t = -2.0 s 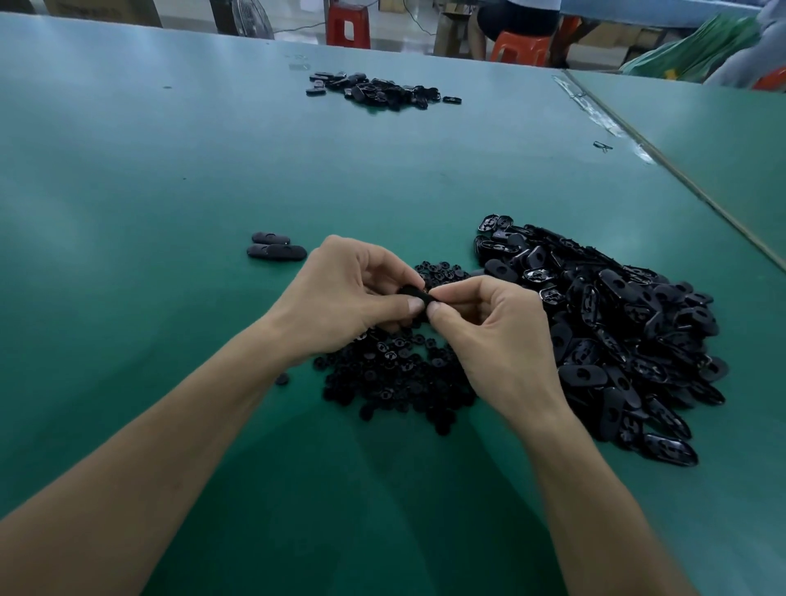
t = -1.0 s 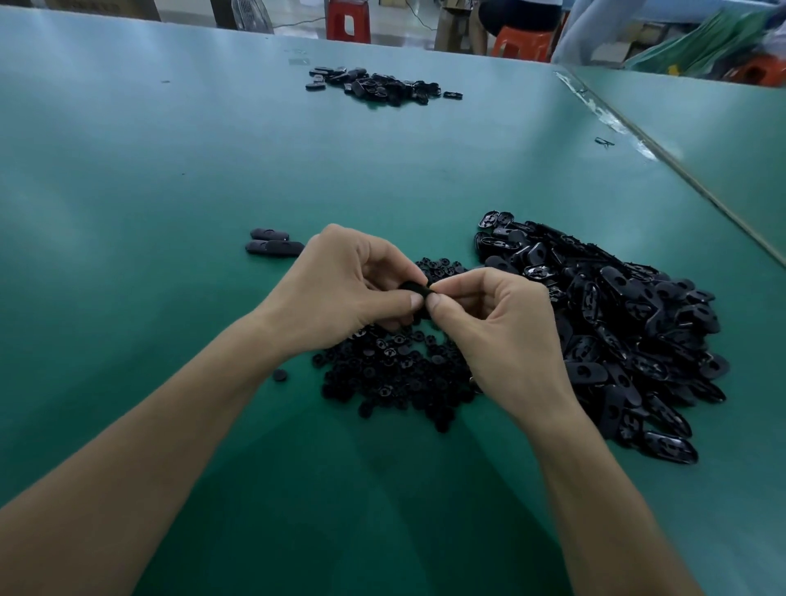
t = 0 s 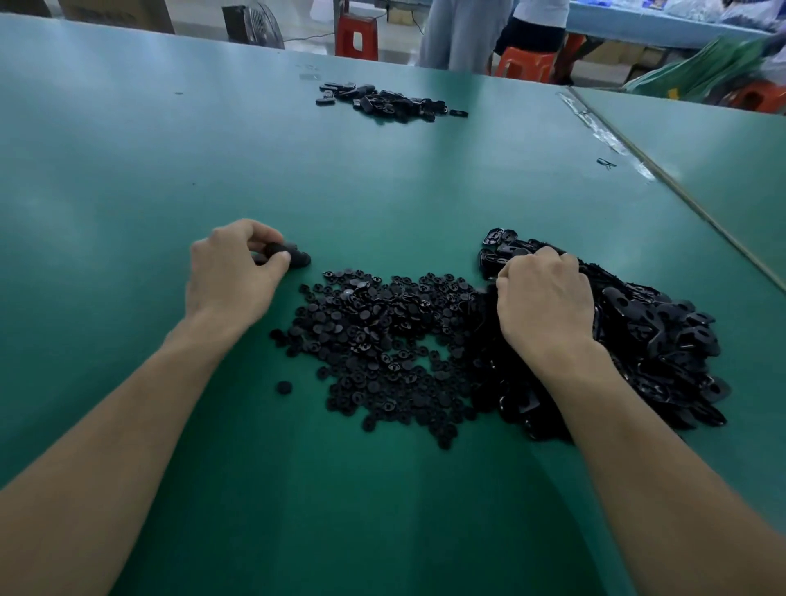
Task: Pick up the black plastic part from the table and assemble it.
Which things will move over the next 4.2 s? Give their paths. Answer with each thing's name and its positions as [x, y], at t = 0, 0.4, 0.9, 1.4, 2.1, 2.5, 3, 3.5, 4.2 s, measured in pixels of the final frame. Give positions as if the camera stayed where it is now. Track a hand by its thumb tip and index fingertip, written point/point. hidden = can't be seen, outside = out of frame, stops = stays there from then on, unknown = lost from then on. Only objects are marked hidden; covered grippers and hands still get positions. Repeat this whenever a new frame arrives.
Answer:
black oval plastic part: hidden [459, 255] [412, 303] [387, 276] [395, 282] [409, 302] [417, 309] stops
left hand: [286, 250]/[285, 239] [317, 230]/[311, 241] [417, 294]/[416, 306] [382, 278]/[378, 261] [387, 289]/[395, 274] [398, 308]/[409, 292] [409, 318]/[425, 302] stops
right hand: [511, 279]/[512, 280] [473, 240]/[460, 246] [420, 292]/[426, 279] [392, 344]/[400, 333] [431, 306]/[423, 306] [427, 309]/[429, 301] [430, 310]/[430, 310] [423, 315]/[414, 304] [424, 318]/[426, 307]

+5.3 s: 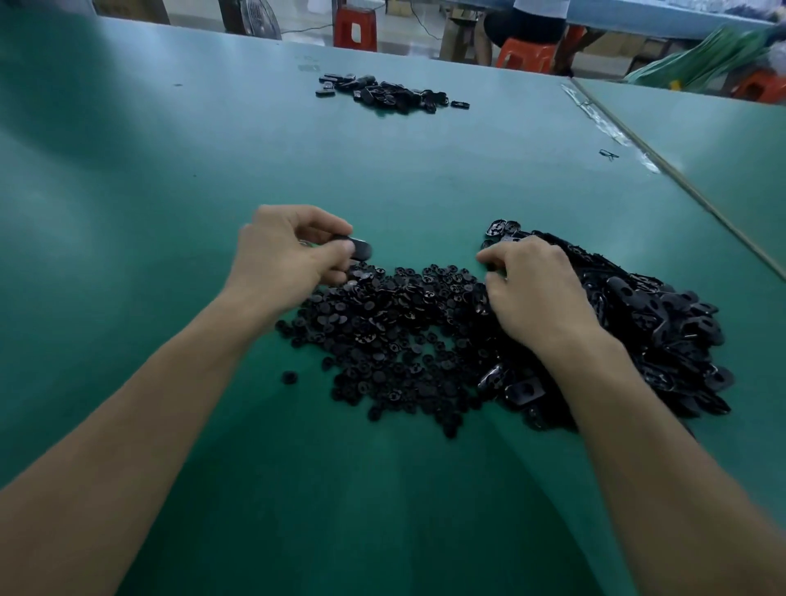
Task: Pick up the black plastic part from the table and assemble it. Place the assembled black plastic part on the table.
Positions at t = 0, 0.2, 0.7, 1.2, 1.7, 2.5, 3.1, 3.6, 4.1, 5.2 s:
black oval plastic part: [352, 248] [304, 242] [282, 243] [282, 250] stops
black oval plastic part: hidden hidden hidden [434, 262] [430, 280] [396, 261] [410, 288] [419, 294] [419, 294] [422, 287]
left hand: [345, 250]/[347, 239] [299, 240]/[301, 230] [292, 244]/[289, 225] [417, 275]/[414, 263] [416, 279]/[420, 267] [384, 259]/[388, 251] [395, 295]/[401, 278] [406, 305]/[413, 288] [411, 307]/[419, 290] [410, 295]/[417, 278]
right hand: [494, 268]/[480, 248] [490, 279]/[484, 277] [483, 269]/[496, 270] [440, 263]/[442, 251] [442, 280]/[441, 284] [426, 304]/[422, 314] [431, 301]/[425, 293] [428, 301]/[432, 296] [428, 301]/[428, 298] [437, 294]/[442, 283]

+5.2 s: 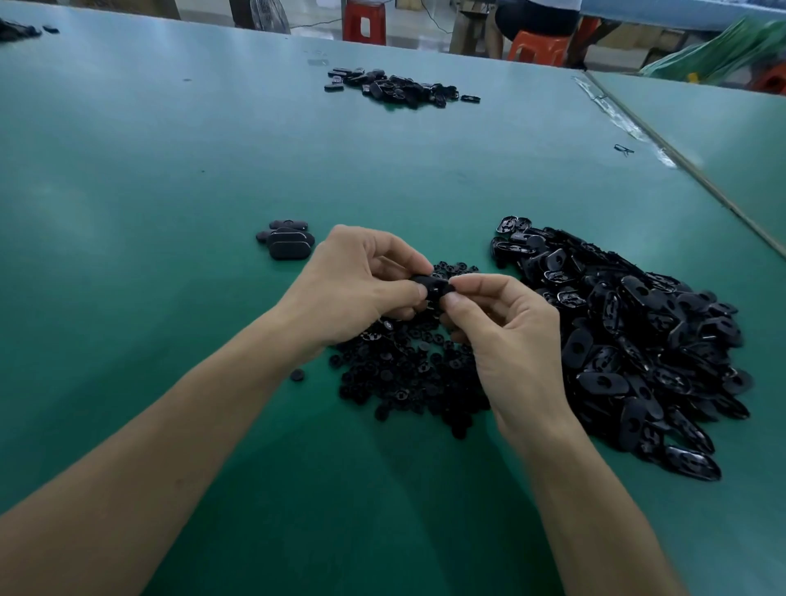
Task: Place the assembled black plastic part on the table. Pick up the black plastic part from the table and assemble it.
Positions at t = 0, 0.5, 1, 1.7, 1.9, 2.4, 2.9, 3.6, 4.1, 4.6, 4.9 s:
black oval plastic part: [431, 288] [427, 287] [434, 292] [423, 289] [421, 290] [427, 296] [427, 298] [311, 232] [304, 249] stops
black oval plastic part: hidden hidden hidden hidden hidden hidden hidden hidden hidden [455, 268] [429, 276]
left hand: [418, 296]/[426, 278] [415, 294]/[422, 277] [426, 301]/[435, 284] [430, 301]/[435, 286] [430, 301]/[434, 285] [425, 308]/[429, 289] [422, 312]/[425, 292] [311, 238]/[315, 215] [309, 252]/[306, 236] [420, 277]/[412, 263] [427, 288]/[430, 269]
right hand: [446, 295]/[452, 284] [445, 294]/[447, 286] [444, 299]/[445, 295] [438, 303]/[430, 288] [434, 304]/[428, 288] [432, 311]/[440, 305] [435, 308]/[439, 306] [516, 292]/[506, 272] [511, 289]/[503, 276] [462, 246]/[475, 245] [446, 278]/[447, 273]

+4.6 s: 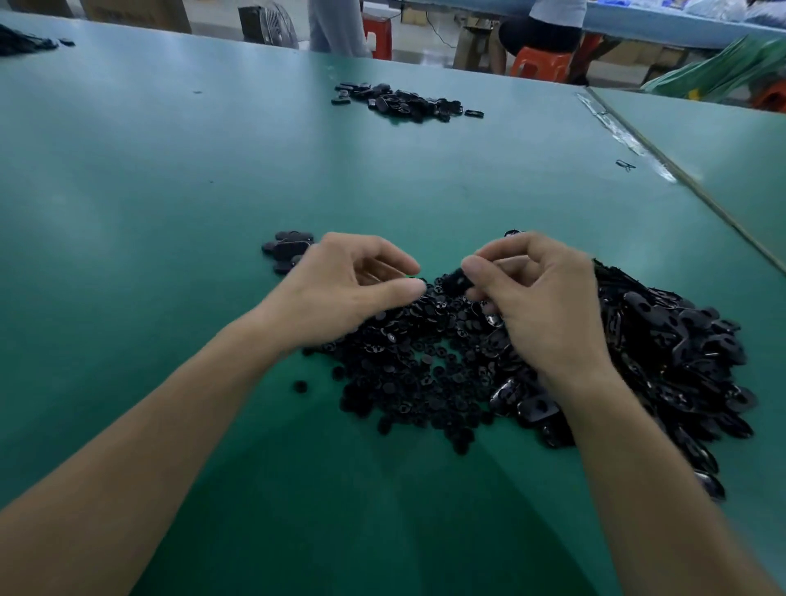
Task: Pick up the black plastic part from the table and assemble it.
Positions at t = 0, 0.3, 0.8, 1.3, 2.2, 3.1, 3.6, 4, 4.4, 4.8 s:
black oval plastic part: [458, 281] [432, 289] [438, 278] [415, 258] [412, 276] [422, 297] [437, 312] [439, 309] [425, 311] [422, 303]
left hand: [423, 289]/[415, 276] [430, 300]/[433, 282] [442, 301]/[438, 285] [407, 264]/[412, 225] [403, 282]/[405, 265] [406, 301]/[413, 288] [426, 318]/[438, 304] [436, 321]/[444, 302] [420, 323]/[440, 308] [428, 313]/[437, 299]
right hand: [465, 260]/[478, 259] [449, 291]/[449, 286] [451, 297]/[451, 305] [420, 351]/[421, 345] [418, 346]/[428, 348] [453, 310]/[439, 300] [447, 315]/[446, 311] [445, 318]/[448, 314] [440, 317]/[433, 304] [441, 314]/[435, 294]

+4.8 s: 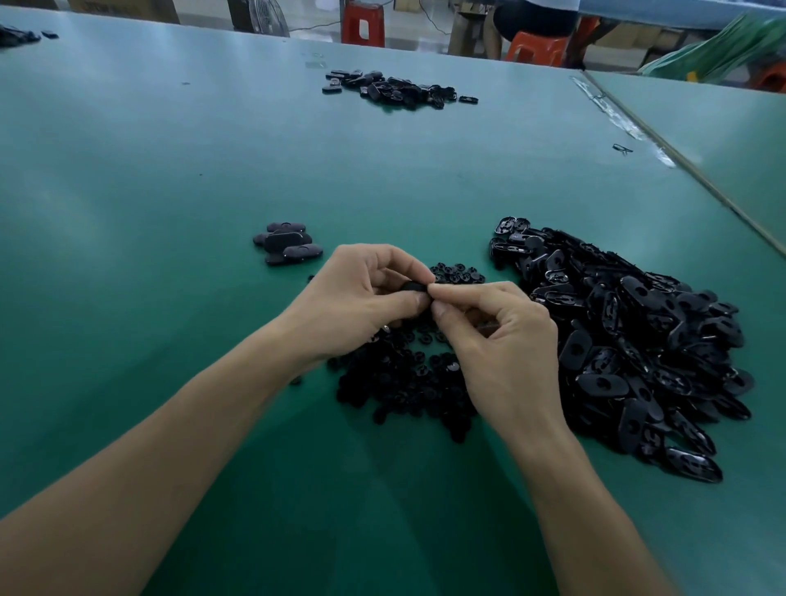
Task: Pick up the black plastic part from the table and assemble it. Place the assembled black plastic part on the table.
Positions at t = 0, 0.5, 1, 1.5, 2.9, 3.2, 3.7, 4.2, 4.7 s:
black oval plastic part: [415, 290] [421, 302] [427, 300] [426, 307] [305, 251] [301, 251] [294, 249] stops
black oval plastic part: hidden hidden hidden hidden hidden hidden [439, 275] [431, 283] [399, 260]
left hand: [422, 302]/[431, 287] [422, 314]/[429, 296] [429, 311]/[434, 292] [429, 319]/[435, 300] [315, 245]/[301, 242] [305, 251]/[292, 241] [414, 275]/[414, 267] [419, 280]/[417, 275] [387, 254]/[391, 245]
right hand: [435, 302]/[428, 282] [433, 316]/[435, 308] [443, 304]/[438, 299] [435, 321]/[439, 317] [470, 290]/[481, 289] [493, 279]/[487, 266] [438, 283]/[453, 267] [444, 290]/[447, 287] [421, 325]/[420, 323]

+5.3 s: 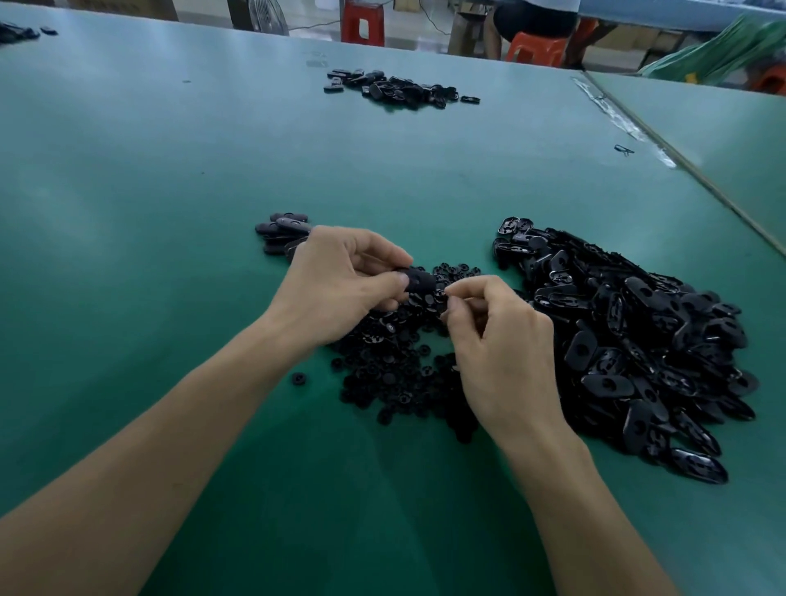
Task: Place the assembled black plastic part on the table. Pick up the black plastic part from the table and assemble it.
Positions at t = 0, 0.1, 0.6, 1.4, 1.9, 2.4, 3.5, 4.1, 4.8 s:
black oval plastic part: [415, 280] [422, 286] [429, 293] [435, 299] [423, 290] [425, 299] [368, 257] [298, 245] [302, 247]
left hand: [401, 281]/[408, 269] [404, 291]/[412, 274] [419, 303]/[430, 286] [427, 312]/[440, 292] [429, 301]/[436, 288] [421, 311]/[426, 294] [364, 262]/[365, 249] [308, 248]/[298, 226] [421, 296]/[423, 283]
right hand: [453, 294]/[442, 292] [450, 299]/[440, 289] [447, 297]/[437, 283] [445, 305]/[442, 301] [435, 301]/[432, 295] [438, 307]/[433, 287] [513, 284]/[494, 264] [519, 273]/[503, 257] [444, 289]/[449, 281]

